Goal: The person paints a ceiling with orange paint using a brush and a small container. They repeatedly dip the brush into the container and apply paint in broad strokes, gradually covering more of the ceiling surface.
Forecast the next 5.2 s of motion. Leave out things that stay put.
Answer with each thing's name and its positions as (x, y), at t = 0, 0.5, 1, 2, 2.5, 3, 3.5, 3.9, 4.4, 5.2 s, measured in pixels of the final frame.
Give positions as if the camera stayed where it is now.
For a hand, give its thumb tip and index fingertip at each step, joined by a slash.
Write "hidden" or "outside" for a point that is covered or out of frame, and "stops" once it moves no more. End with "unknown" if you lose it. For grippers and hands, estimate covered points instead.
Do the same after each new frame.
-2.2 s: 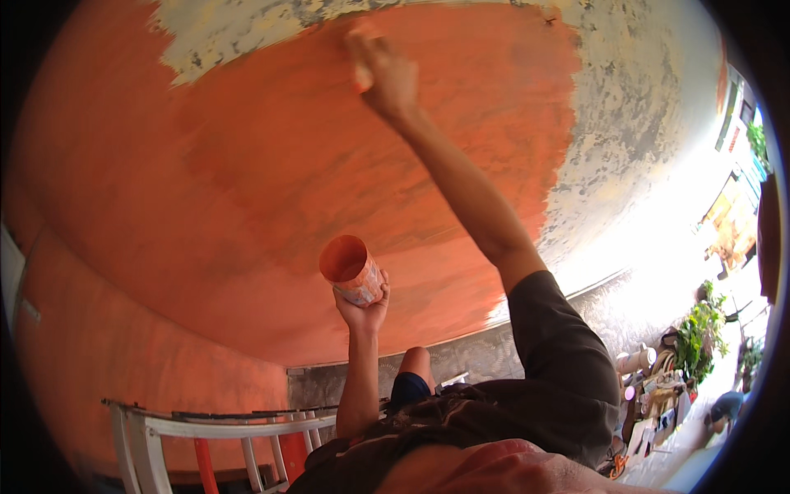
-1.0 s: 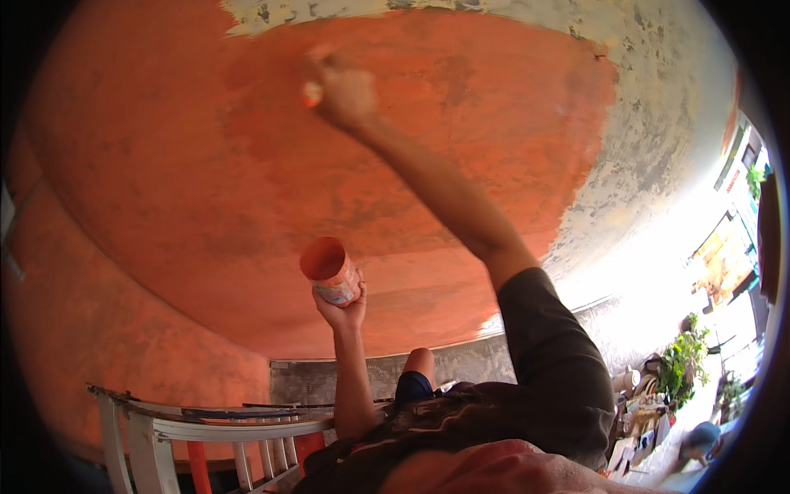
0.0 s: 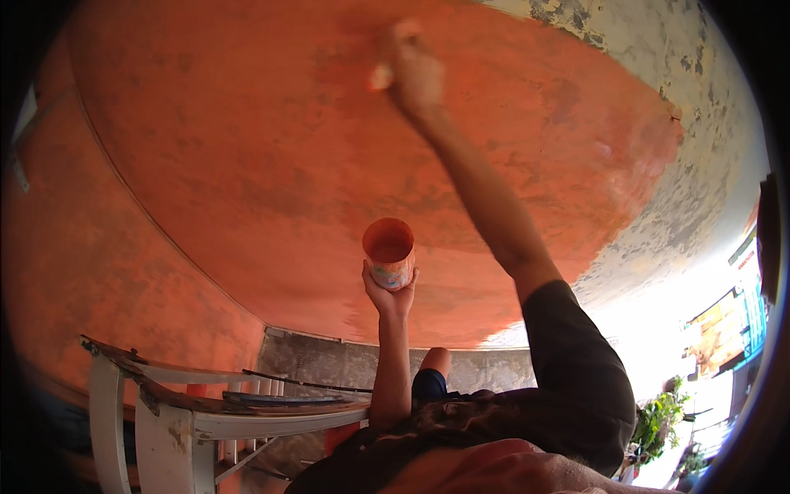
small orange paint container: (390, 253) (393, 248) (396, 248) (388, 242) (393, 248) (419, 248) (417, 265) (439, 288) (459, 304) (459, 314)
wooden-handled paintbrush: (386, 52) (569, 55) (374, 17) (557, 81) (673, 148) (665, 134) (551, 284) (555, 293) (527, 294) (490, 294)
left hand: (365, 260)/(384, 247) (366, 257)/(383, 244) (373, 253)/(392, 242) (376, 243)/(402, 237) (387, 249)/(411, 242) (391, 253)/(418, 248) (394, 259)/(426, 255) (413, 276)/(440, 276) (432, 282)/(462, 282) (433, 291)/(464, 290)
right hand: (393, 62)/(403, 34) (566, 47)/(563, 44) (379, 32)/(383, 14) (567, 82)/(564, 71) (669, 128)/(669, 127) (638, 118)/(641, 111) (559, 283)/(557, 278) (573, 292)/(566, 287) (514, 290)/(522, 279) (474, 302)/(482, 298)

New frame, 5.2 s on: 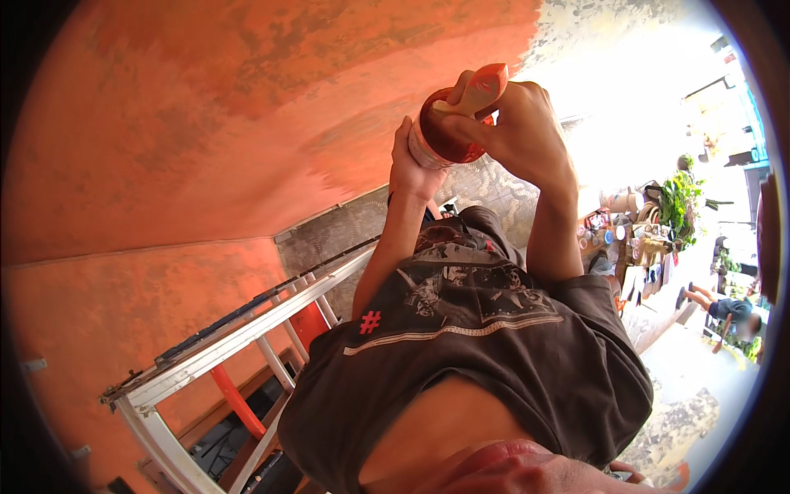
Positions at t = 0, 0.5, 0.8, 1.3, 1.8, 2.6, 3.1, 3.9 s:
small orange paint container: (442, 131) (433, 129) (435, 119) (440, 112) (430, 118) (431, 118) (427, 106) (425, 104)
wooden-handled paintbrush: (467, 99) (473, 102) (483, 108) (499, 91) (467, 82) (457, 101) (467, 99) (482, 78)
left hand: (399, 119)/(435, 103) (382, 117)/(427, 100) (384, 117)/(425, 102) (388, 111)/(427, 98) (385, 108)/(422, 92) (383, 113)/(417, 94) (383, 105)/(420, 92) (379, 99)/(412, 88)
right hand: (450, 117)/(459, 106) (458, 115)/(460, 104) (467, 109)/(468, 99) (476, 93)/(477, 82) (449, 92)/(466, 99) (449, 106)/(446, 93) (450, 101)/(458, 88) (475, 67)/(478, 70)

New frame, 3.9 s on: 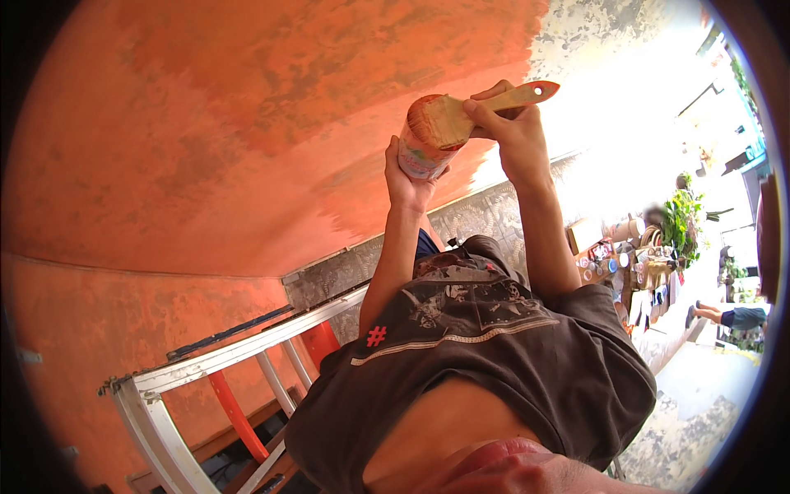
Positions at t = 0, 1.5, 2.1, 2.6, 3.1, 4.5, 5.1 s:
small orange paint container: (428, 141) (415, 135) (415, 124) (378, 135) (328, 123) (302, 133) (312, 137)
wooden-handled paintbrush: (475, 111) (439, 98) (465, 91) (461, 84) outside hidden hidden
left hand: (388, 137)/(417, 127) (377, 139)/(407, 125) (375, 136)/(406, 121) (348, 146)/(378, 126) (306, 138)/(330, 114) (281, 151)/(302, 125) (289, 155)/(309, 130)
right hand: (469, 102)/(472, 105) (431, 106)/(431, 97) (453, 90)/(455, 87) (478, 81)/(471, 77) outside unknown

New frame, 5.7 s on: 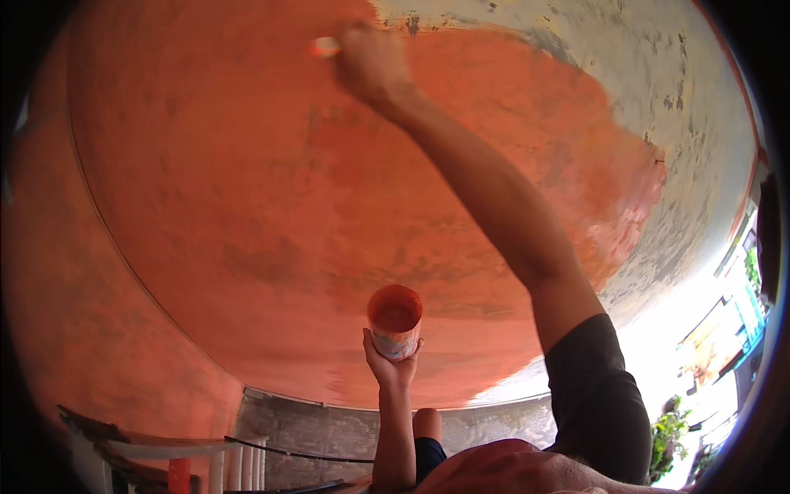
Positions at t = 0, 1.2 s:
wooden-handled paintbrush: (336, 42) (420, 18)
right hand: (349, 47)/(352, 42) (411, 10)/(414, 18)

